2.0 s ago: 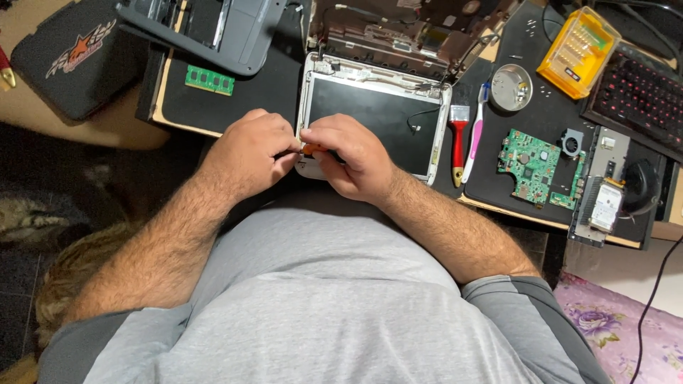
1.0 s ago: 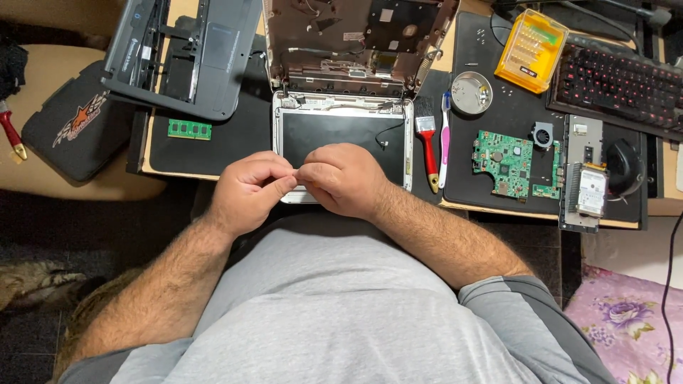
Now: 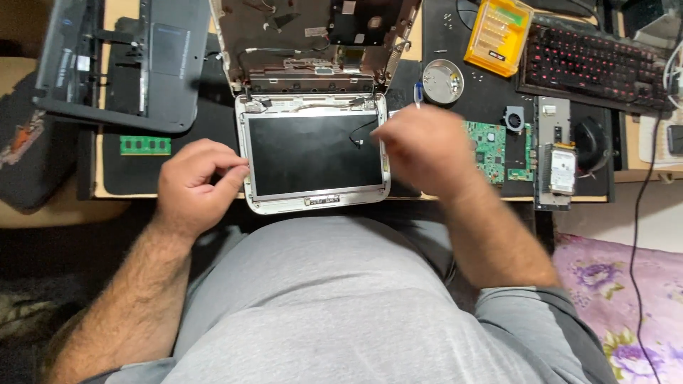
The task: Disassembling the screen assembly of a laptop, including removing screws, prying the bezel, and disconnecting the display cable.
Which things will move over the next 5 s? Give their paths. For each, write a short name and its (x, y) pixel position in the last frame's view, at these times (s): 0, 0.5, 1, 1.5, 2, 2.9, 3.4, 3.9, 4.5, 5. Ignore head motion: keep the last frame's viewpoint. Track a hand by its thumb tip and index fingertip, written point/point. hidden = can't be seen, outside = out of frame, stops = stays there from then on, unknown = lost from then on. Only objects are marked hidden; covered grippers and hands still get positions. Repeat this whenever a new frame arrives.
laptop LCD panel: (315, 155) (315, 155) (315, 155) (315, 155) (315, 155) (319, 156) (326, 161) (325, 158) (350, 129) (358, 121)
small orange screwdriver: hidden hidden hidden hidden (444, 148) (419, 191) (410, 196) hidden hidden hidden
left hand: (248, 164)/(248, 163) (254, 167)/(254, 167) (258, 169)/(255, 169) (255, 168)/(252, 167) (269, 191)/(262, 165) (280, 209)/(271, 174) (273, 203)/(268, 168) (278, 195)/(224, 146) (299, 164)/(286, 127) (318, 124)/(318, 127)
right hand: (384, 136)/(378, 137) (465, 32)/(461, 32) (456, 27)/(458, 27) (450, 27)/(454, 25) (416, 138)/(415, 128) (399, 194)/(397, 160) (400, 205)/(376, 165) (399, 176)/(384, 156) (417, 152)/(404, 146) (427, 157)/(412, 151)

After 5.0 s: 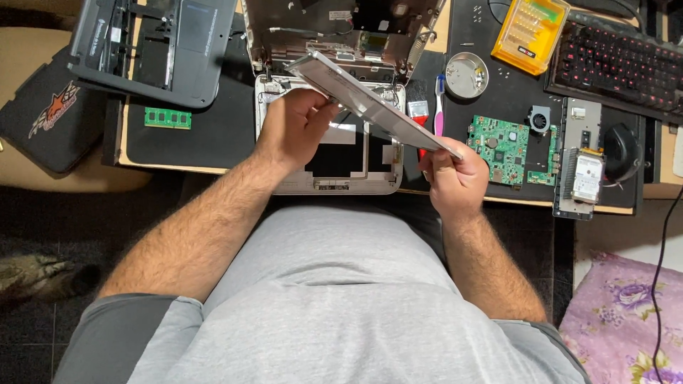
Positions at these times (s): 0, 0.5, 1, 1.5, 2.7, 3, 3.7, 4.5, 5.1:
laptop LCD panel: (374, 107) (372, 109) (383, 99) (345, 189) (338, 203) (273, 172) (174, 22) (174, 29) (148, 36)
left hand: (333, 108)/(334, 111) (327, 108)/(326, 117) (330, 113)/(332, 112) (266, 89)/(298, 98) (317, 270)/(338, 161) (248, 259)/(270, 127) (217, 71)/outside (209, 55)/(157, 1) (284, 104)/(234, 31)
right hand: (441, 148)/(427, 142) (440, 151)/(426, 145) (456, 153)/(438, 143) (424, 184)/(414, 166) (388, 180)/(385, 157) (384, 181)/(389, 177) (387, 181)/(391, 180) (383, 184)/(391, 181) (390, 186)/(395, 179)

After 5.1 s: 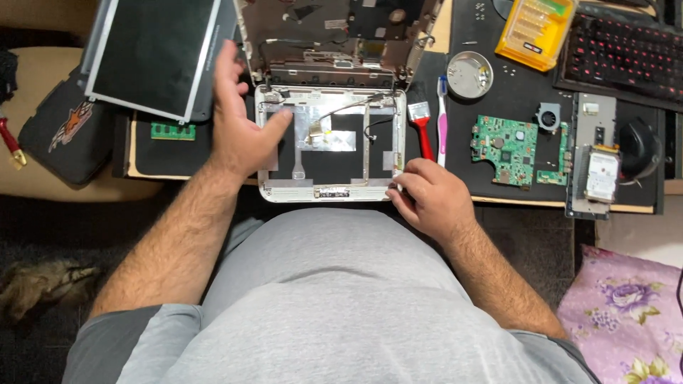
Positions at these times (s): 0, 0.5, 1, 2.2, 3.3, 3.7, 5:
hinged silver laptop chassis: (331, 89) (332, 92) (326, 97) (400, 153) (447, 136) (350, 93) (333, 82)
red-handled paintbrush: (422, 125) (428, 124) (437, 131) stops
small orange screwdriver: hidden hidden (435, 197) (599, 179) hidden hidden (477, 144)
left hand: (283, 113)/(230, 44) (250, 62)/(254, 51) (240, 63)/(242, 44) (227, 176)/(297, 162) (312, 153)/(316, 142) (265, 140)/(254, 123) (271, 132)/(259, 113)
right hand: (392, 190)/(397, 183) (416, 179)/(424, 155) (408, 198)/(414, 167) (559, 150)/(585, 103) (559, 132)/(570, 129) (428, 55)/(445, 53) (461, 164)/(467, 170)

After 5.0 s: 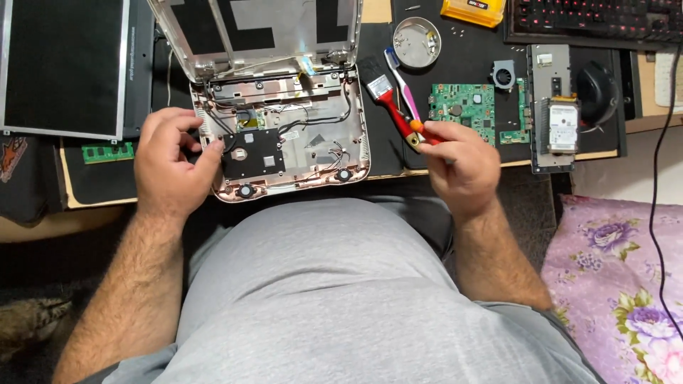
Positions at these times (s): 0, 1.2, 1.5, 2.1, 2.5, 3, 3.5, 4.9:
red-handled paintbrush: (388, 101) (403, 66) (365, 132) (285, 135) (228, 156) (223, 127) (251, 141) (260, 159)
small orange screwdriver: (416, 126) (300, 131) stops
left hand: (217, 139)/(199, 121) (228, 161)/(225, 123) (206, 142)/(226, 104) (218, 126)/(217, 125) (172, 113)/(184, 107) (180, 110)/(185, 100) (187, 112)/(193, 106) (194, 125)/(214, 105)
right hand: (418, 142)/(425, 148) (411, 127)/(403, 94) (379, 152)/(386, 140) (306, 147)/(299, 138) (255, 180)/(245, 178) (242, 158)/(230, 159) (266, 175)/(262, 173) (280, 181)/(276, 180)

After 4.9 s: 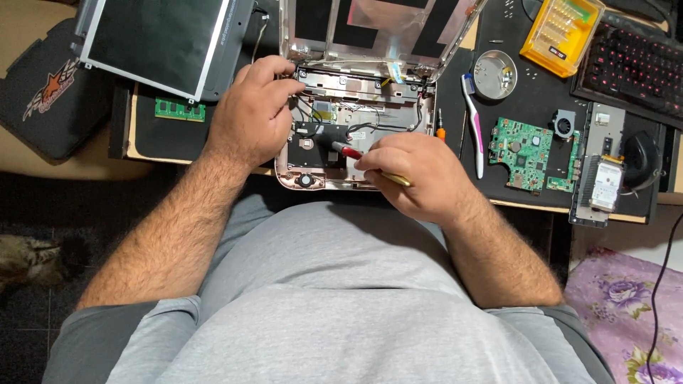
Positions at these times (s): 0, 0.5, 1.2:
red-handled paintbrush: (350, 153) (350, 134) (371, 134)
left hand: (277, 103)/(300, 87) (293, 106)/(296, 104) (299, 109)/(301, 96)
right hand: (365, 178)/(358, 176) (369, 149)/(361, 144) (386, 147)/(381, 144)

